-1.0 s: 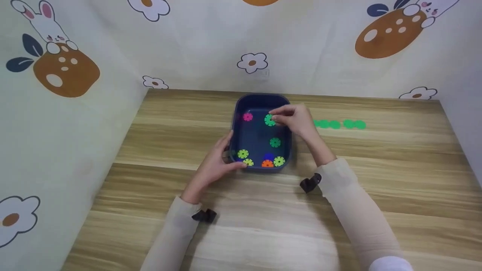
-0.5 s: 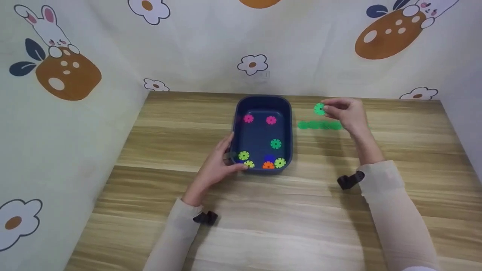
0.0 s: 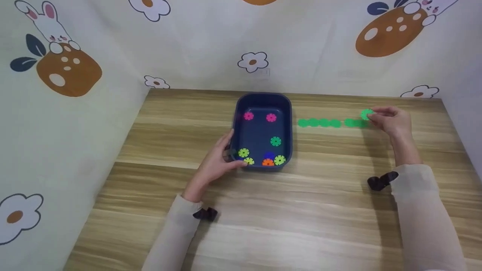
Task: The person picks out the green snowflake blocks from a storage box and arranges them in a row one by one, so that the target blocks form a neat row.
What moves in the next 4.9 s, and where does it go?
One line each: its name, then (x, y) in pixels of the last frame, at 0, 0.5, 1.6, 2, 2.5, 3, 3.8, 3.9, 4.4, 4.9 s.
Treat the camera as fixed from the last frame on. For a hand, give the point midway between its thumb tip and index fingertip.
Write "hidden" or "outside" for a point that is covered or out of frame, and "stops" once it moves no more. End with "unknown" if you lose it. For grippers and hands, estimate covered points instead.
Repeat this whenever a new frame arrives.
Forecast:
green snowflake block: (367, 114) (373, 125) (372, 125) (372, 125) (372, 125) (372, 125) (372, 125) (372, 125) (372, 125) hidden
green snowflake block: (276, 141) (276, 141) (276, 141) (276, 141) (276, 141) (256, 143) (250, 142) (250, 142) (252, 128) (330, 107)
right hand: (365, 115) (372, 125) (341, 113) (299, 116) (260, 126) (253, 141) (249, 142) (248, 139) (254, 126) (332, 109)

